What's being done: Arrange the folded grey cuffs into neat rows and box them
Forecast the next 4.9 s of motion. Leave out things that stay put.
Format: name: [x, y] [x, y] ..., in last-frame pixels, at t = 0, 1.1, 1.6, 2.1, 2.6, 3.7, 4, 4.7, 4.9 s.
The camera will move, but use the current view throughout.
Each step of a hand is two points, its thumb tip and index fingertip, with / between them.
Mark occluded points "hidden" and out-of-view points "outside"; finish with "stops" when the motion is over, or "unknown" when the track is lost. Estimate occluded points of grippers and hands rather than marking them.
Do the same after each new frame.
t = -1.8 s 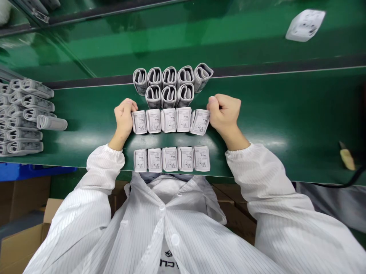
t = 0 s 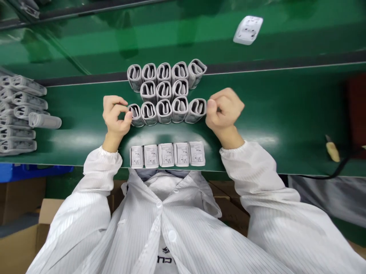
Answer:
row of five folded grey cuffs: [166, 155] [169, 147] [168, 140] stops
left hand: [127, 114]/[124, 116] [146, 155]/[138, 133] [144, 153]/[137, 133] [142, 153]/[137, 131] stops
right hand: [204, 99]/[211, 112] [203, 135]/[207, 147] [204, 120]/[207, 133] stops

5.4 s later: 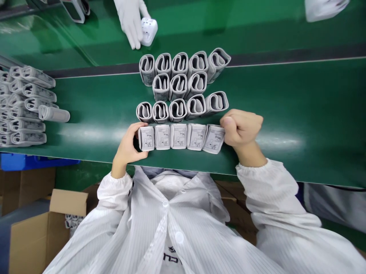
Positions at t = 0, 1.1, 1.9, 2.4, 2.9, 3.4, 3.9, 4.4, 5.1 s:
row of five folded grey cuffs: [178, 136] [176, 133] [176, 133] [175, 133] [175, 132] [175, 132] [175, 132] [175, 132] [170, 132]
left hand: [148, 150]/[145, 125] [146, 147]/[137, 125] [146, 146]/[140, 123] [148, 146]/[140, 124] [147, 144]/[139, 124] [147, 145]/[138, 124] [149, 146]/[139, 123] [150, 152]/[139, 122] [145, 151]/[140, 150]
right hand: [225, 118]/[224, 131] [227, 117]/[229, 131] [223, 116]/[227, 128] [221, 115]/[224, 125] [219, 114]/[227, 126] [218, 112]/[226, 124] [219, 113]/[226, 124] [211, 115]/[221, 124] [197, 64]/[191, 58]

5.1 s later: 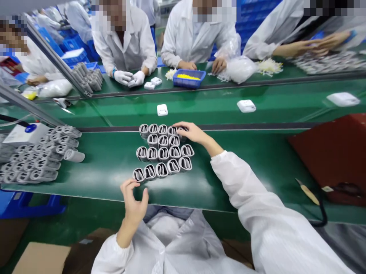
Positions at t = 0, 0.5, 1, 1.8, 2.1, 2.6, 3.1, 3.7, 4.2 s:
row of five folded grey cuffs: [164, 154] [158, 156] [184, 126] [179, 116] [176, 104] [170, 99] stops
row of five folded grey cuffs: [162, 170] [165, 179] [184, 138] [180, 126] [176, 112] [166, 108] stops
group of eight folded grey cuffs: [163, 135] [160, 139] [183, 115] [179, 107] [177, 97] [176, 89] stops
left hand: [142, 186]/[139, 183] [161, 184]/[141, 165] [173, 133]/[164, 119] [175, 138]/[169, 115] [176, 123]/[169, 111] [170, 126]/[171, 116] [182, 136]/[184, 126] [179, 145]/[176, 131] outside/[267, 273]
right hand: [176, 130]/[173, 127] [178, 154]/[173, 139] [198, 131]/[205, 119] [181, 130]/[192, 113] [177, 113]/[186, 109] [181, 121]/[187, 116] outside outside outside

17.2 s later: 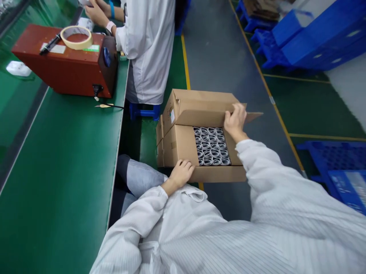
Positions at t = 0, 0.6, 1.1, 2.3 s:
left hand: [190, 170]/[193, 167] [211, 171]/[203, 165] [171, 166]/[167, 153] [186, 136]/[189, 119]
right hand: [225, 113]/[230, 105] [207, 110]/[214, 102] [209, 110]/[212, 103] [227, 138]/[234, 132]

